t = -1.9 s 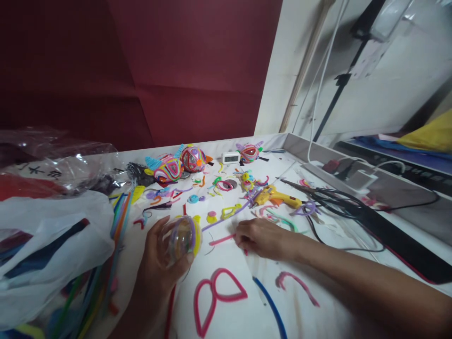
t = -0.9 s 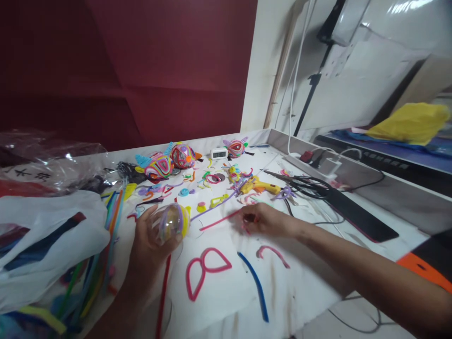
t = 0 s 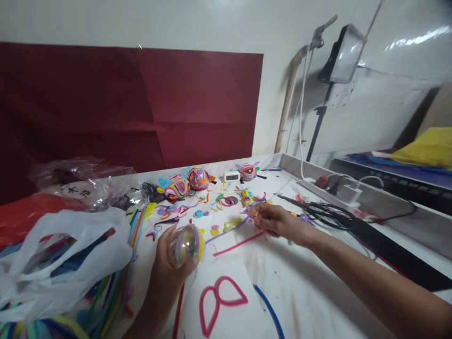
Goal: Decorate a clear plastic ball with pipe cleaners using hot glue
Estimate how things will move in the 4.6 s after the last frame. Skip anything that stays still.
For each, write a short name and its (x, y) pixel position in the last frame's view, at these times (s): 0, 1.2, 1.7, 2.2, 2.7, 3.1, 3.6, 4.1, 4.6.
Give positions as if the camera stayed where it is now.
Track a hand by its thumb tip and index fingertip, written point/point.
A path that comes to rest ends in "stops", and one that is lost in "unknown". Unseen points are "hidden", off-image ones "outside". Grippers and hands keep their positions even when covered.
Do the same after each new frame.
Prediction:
right hand: (250, 219)/(251, 219) (222, 184)/(223, 182) (226, 189)/(226, 186) (231, 191)/(232, 188) (241, 178)/(241, 175) (239, 196)/(237, 193) (252, 234)/(242, 237) (255, 265)/(240, 261) (243, 266)/(236, 268)

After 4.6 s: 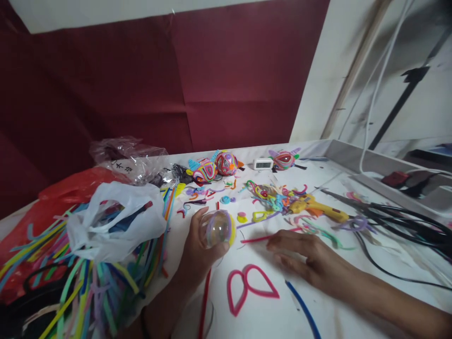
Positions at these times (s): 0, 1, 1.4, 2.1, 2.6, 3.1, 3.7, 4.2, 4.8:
right hand: (277, 258)/(268, 258) (230, 240)/(233, 217) (235, 243)/(232, 220) (236, 244)/(232, 223) (236, 243)/(233, 223) (236, 244)/(233, 226) (237, 244)/(235, 230) (239, 247)/(235, 228) (234, 241)/(235, 224)

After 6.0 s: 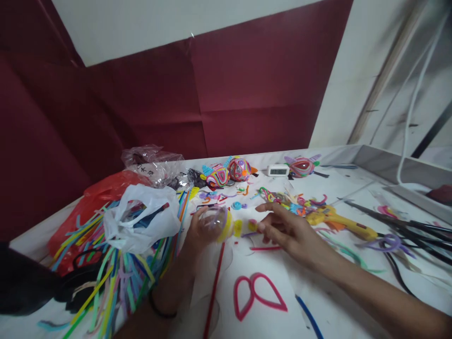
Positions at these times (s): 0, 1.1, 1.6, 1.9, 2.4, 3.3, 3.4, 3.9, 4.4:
clear plastic ball with pipe cleaner rings: hidden (292, 253) (312, 265) (315, 265) (312, 260) (329, 281) (329, 281) (329, 283) (333, 275)
pink pipe cleaner teardrop loop: (243, 297) (243, 297) (243, 297) (243, 297) (243, 297) (243, 297) (243, 297) (247, 293) (250, 289)
pink pipe cleaner teardrop loop: (267, 292) (267, 292) (267, 292) (267, 292) (267, 292) (267, 292) (267, 292) (269, 291) (275, 286)
right hand: (259, 224)/(255, 216) (350, 261)/(338, 253) (358, 249)/(349, 246) (340, 265)/(327, 251) (333, 281)/(323, 248) (351, 273)/(336, 258) (350, 272)/(335, 257) (325, 309)/(315, 256) (330, 290)/(319, 244)

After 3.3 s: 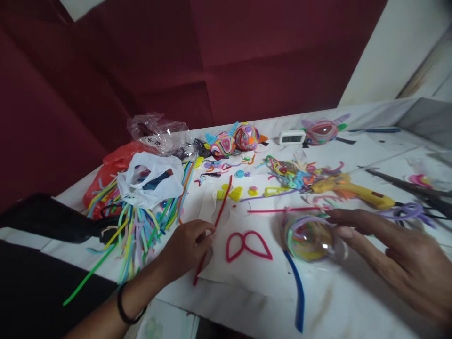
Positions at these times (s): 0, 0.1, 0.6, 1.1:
left hand: (210, 234)/(216, 232) (220, 236)/(224, 233) (251, 250)/(250, 237) (251, 246)/(254, 228)
right hand: (339, 232)/(328, 220) (338, 232)/(328, 219) (306, 260)/(305, 217) (314, 246)/(313, 207)

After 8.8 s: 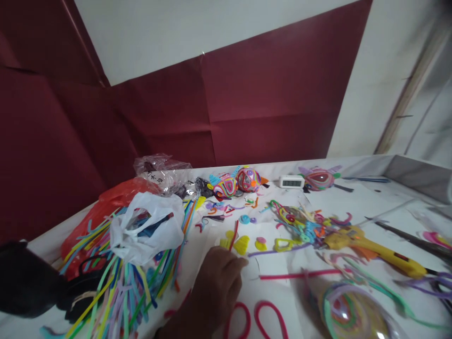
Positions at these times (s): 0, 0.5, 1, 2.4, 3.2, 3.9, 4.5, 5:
clear plastic ball with pipe cleaner rings: (355, 315) (355, 315) (355, 315) (355, 315) (357, 318) (344, 306) (265, 259) (248, 260)
long red pipe cleaner: (232, 245) (232, 245) (232, 245) (232, 245) (232, 245) (232, 245) (232, 245) (212, 274)
left hand: (237, 269)/(249, 265) (228, 257)/(236, 250) (225, 257)/(224, 267) (225, 249)/(222, 260) (230, 252)/(224, 259) (226, 249)/(226, 248) (221, 247)/(223, 241) (220, 244)/(223, 239)

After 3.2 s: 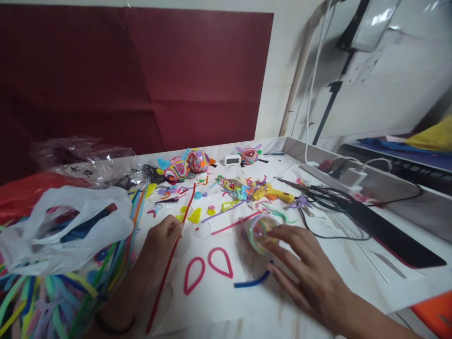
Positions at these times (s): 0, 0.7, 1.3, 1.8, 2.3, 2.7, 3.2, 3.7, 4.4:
clear plastic ball with pipe cleaner rings: (265, 234) (260, 232) (213, 220) (201, 227) stops
long red pipe cleaner: (175, 245) (175, 245) (175, 245) (162, 248) (164, 247) (164, 239) (186, 223) (214, 262) (167, 260)
left hand: (183, 224)/(179, 233) (180, 225)/(180, 225) (175, 224)/(177, 219) (173, 221)/(176, 217) (175, 222)/(179, 217) (174, 219)/(176, 211) (182, 233)/(195, 218) (201, 269)/(216, 256) (173, 260)/(184, 257)
right hand: (272, 264)/(263, 246) (259, 246)/(255, 212) (215, 236)/(203, 199) (200, 243)/(189, 209) (198, 248)/(190, 208) (208, 228)/(206, 201) (242, 207)/(236, 189) (265, 241)/(259, 246) (258, 280)/(249, 277)

